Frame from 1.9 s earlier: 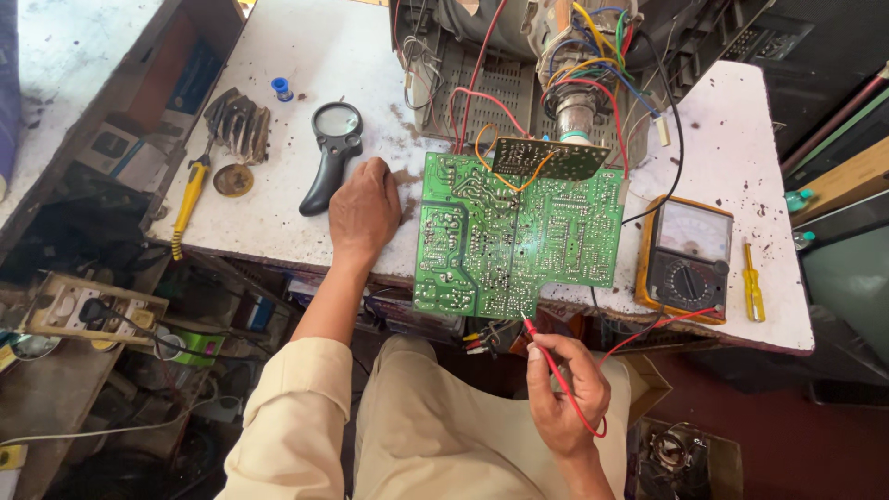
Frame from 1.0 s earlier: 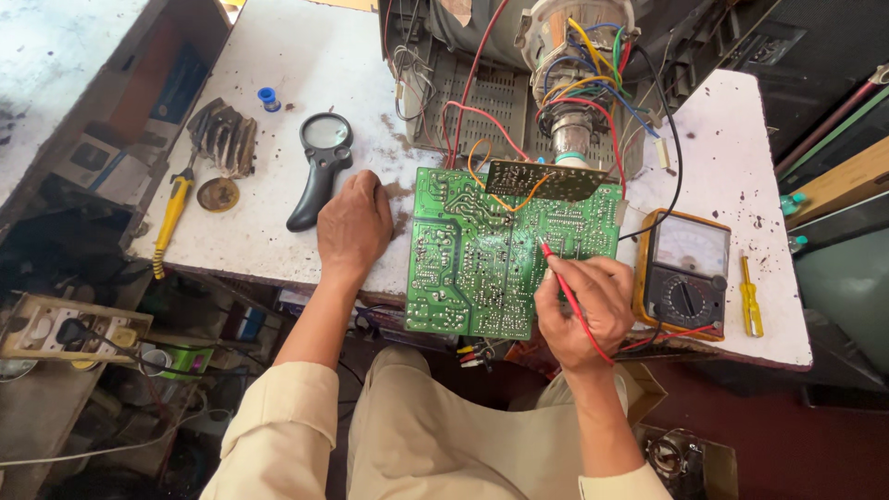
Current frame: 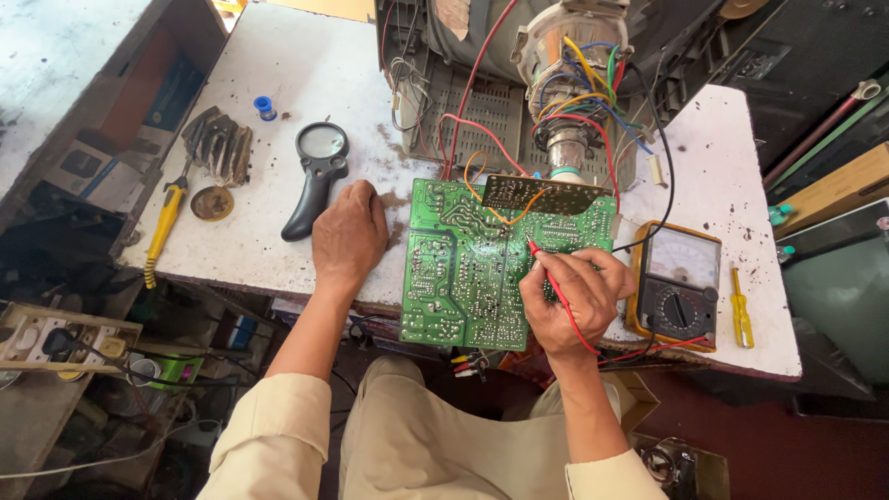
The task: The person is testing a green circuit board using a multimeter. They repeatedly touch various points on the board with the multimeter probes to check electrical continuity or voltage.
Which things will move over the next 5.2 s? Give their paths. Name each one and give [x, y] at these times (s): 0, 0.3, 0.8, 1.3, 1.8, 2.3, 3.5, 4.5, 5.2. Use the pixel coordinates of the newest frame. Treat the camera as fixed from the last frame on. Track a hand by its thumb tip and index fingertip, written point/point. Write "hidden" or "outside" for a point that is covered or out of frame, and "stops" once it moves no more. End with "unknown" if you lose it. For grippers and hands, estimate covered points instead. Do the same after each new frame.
red multimeter probe: [549, 275] [546, 271] [540, 344] [481, 384] [489, 426] [495, 438] [552, 406] [534, 393] [513, 398]
right hand: [537, 265]/[540, 254] [538, 264]/[541, 253] [529, 332]/[526, 320] [479, 374]/[479, 363] [472, 409]/[468, 403] [506, 429]/[490, 422] [539, 394]/[537, 383] [521, 379]/[529, 374] [499, 384]/[508, 379]

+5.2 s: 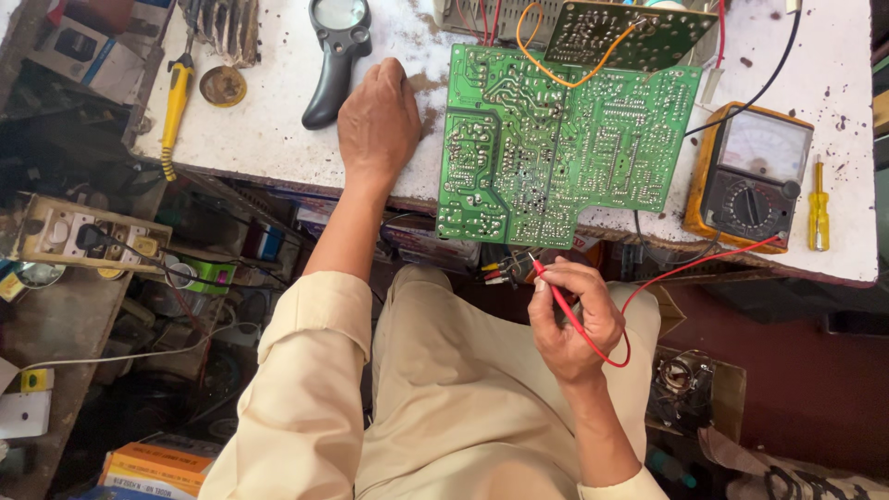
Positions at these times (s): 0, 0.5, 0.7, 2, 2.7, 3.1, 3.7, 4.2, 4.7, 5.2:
red multimeter probe: [557, 293] [562, 281] [557, 277] [551, 269] [548, 297] [565, 306] [520, 325] [511, 327] stops
right hand: [541, 279]/[552, 273] [546, 267]/[558, 260] [543, 262]/[552, 255] [536, 250]/[547, 249] [535, 283]/[542, 278] [550, 290]/[559, 286] [506, 315]/[507, 305] [496, 320]/[500, 307] stops

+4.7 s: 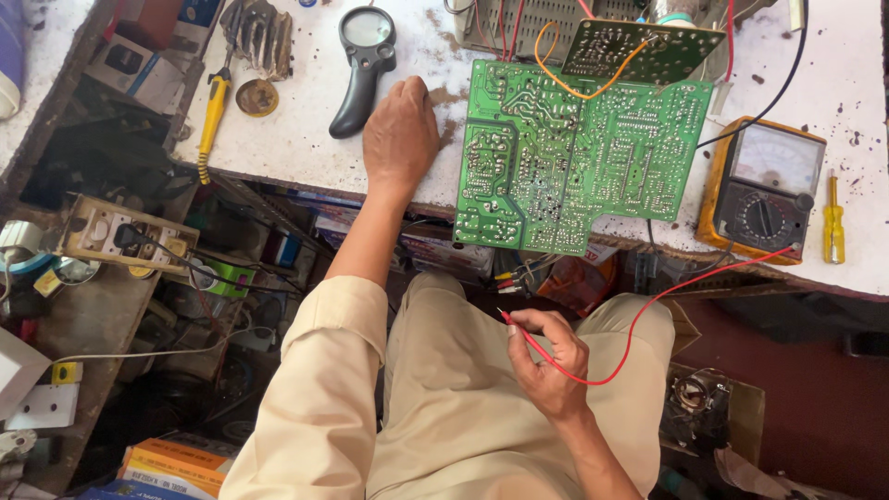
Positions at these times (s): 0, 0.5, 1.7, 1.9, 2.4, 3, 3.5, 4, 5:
red multimeter probe: [525, 335] [525, 334] [515, 324] [509, 326] [503, 327] [495, 343] [527, 344] [593, 333] [614, 346]
black-handled magnifying glass: [363, 68] [363, 68] [363, 68] [363, 68] [363, 68] [363, 68] [367, 60] [364, 71] [477, 255]
left hand: [427, 98]/[420, 98] [427, 97]/[420, 99] [427, 97]/[420, 101] [427, 98]/[420, 100] [427, 95]/[421, 101] [427, 95]/[422, 100] [391, 103]/[352, 64] [389, 113]/[368, 103] [493, 297]/[467, 271]
right hand: [514, 328]/[518, 317] [513, 326]/[516, 317] [507, 316]/[508, 306] [498, 319]/[500, 310] [491, 323]/[492, 313] [477, 337]/[475, 326] [511, 335]/[511, 325] [580, 326]/[582, 314] [599, 335]/[601, 327]

